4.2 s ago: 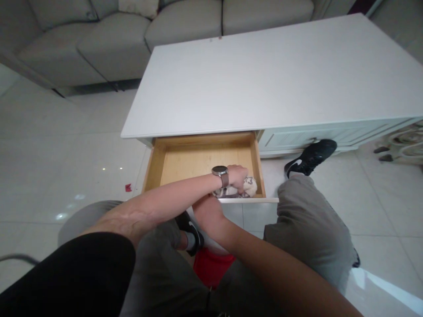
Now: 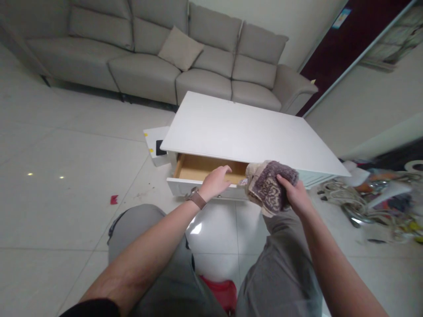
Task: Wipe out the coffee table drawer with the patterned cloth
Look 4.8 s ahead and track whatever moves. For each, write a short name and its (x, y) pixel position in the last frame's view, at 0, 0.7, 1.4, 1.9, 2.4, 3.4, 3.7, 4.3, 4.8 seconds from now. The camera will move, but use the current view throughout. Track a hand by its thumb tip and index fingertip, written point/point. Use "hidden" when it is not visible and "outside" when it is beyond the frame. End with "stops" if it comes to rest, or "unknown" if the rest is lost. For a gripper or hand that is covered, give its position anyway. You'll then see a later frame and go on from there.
patterned purple and cream cloth: (270, 187) (247, 189) (184, 184) (220, 189) (253, 191) (251, 183) stops
left hand: (227, 181)/(231, 172) (180, 186)/(186, 184) (182, 159)/(181, 168) (184, 171)/(180, 171) (191, 173)/(190, 172) (198, 174)/(195, 173) stops
right hand: (276, 175)/(275, 174) (248, 198)/(250, 182) (183, 182)/(183, 178) (225, 195)/(223, 182) (255, 194)/(256, 186) (254, 188)/(253, 179) stops

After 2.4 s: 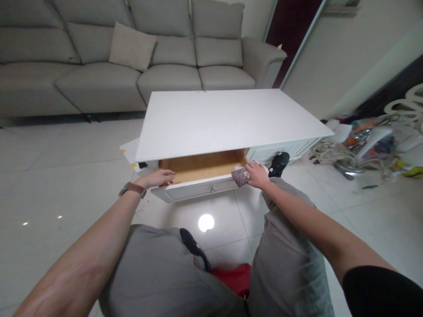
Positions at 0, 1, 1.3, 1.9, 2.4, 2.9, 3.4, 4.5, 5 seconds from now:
patterned purple and cream cloth: (244, 175) (240, 168) stops
right hand: (246, 178)/(245, 170) (244, 172)/(240, 163) stops

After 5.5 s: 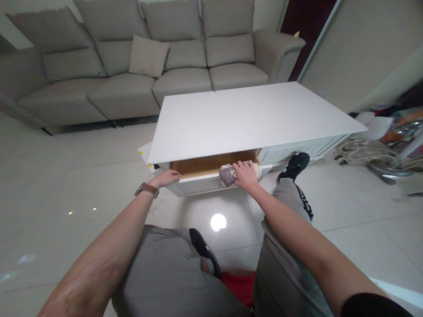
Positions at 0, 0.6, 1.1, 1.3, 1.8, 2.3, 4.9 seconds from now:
patterned purple and cream cloth: (232, 174) (180, 182) (222, 175) (249, 169) (269, 170) hidden (232, 184)
left hand: (182, 176)/(182, 179) (167, 169)/(170, 176) (180, 177)/(180, 179) (184, 181)/(182, 181) (185, 182)/(185, 182) (185, 183)/(182, 184) (184, 182)/(182, 183)
right hand: (238, 178)/(234, 168) (177, 182)/(175, 177) (229, 181)/(222, 168) (255, 175)/(248, 163) (268, 173)/(271, 167) unknown

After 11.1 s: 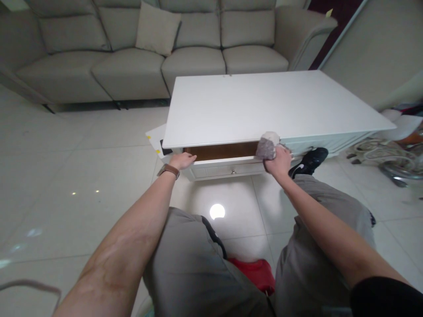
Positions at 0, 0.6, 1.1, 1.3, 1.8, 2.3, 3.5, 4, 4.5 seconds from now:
patterned purple and cream cloth: (268, 147) (211, 163) (290, 148) (289, 153) (255, 169) (254, 168) (243, 164) (245, 164) (246, 180)
white-fronted wooden drawer: (229, 161) (241, 159) (232, 161) (233, 161) (217, 159) stops
left hand: (196, 156)/(193, 159) (194, 151)/(190, 162) (201, 157)/(197, 161) (230, 151)/(225, 146) (246, 159)/(240, 148) (245, 161)/(246, 157) (241, 147)/(240, 149) (250, 156)/(249, 152) (250, 159)/(249, 161)
right hand: (265, 159)/(267, 153) (220, 172)/(210, 162) (292, 156)/(291, 148) (296, 153)/(291, 150) (278, 155)/(269, 161) (273, 167)/(263, 156) (254, 153)/(253, 160) (247, 160)/(255, 148) (248, 174)/(246, 171)

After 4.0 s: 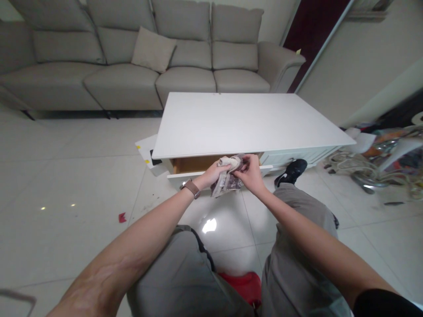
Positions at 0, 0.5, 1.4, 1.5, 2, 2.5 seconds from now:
patterned purple and cream cloth: (231, 174) (232, 189) (257, 134) stops
white-fronted wooden drawer: (205, 170) (205, 170) (218, 169) (219, 170) (221, 168) (221, 164)
left hand: (234, 167)/(234, 163) (234, 169)/(234, 171) (209, 176)/(208, 180) (207, 181)/(204, 186) (205, 178)/(201, 183) (204, 172)/(201, 170)
right hand: (232, 170)/(239, 159) (233, 183)/(232, 181) (260, 138)/(262, 137) (263, 144)/(267, 143) (255, 162)/(257, 166) (244, 166)/(246, 163)

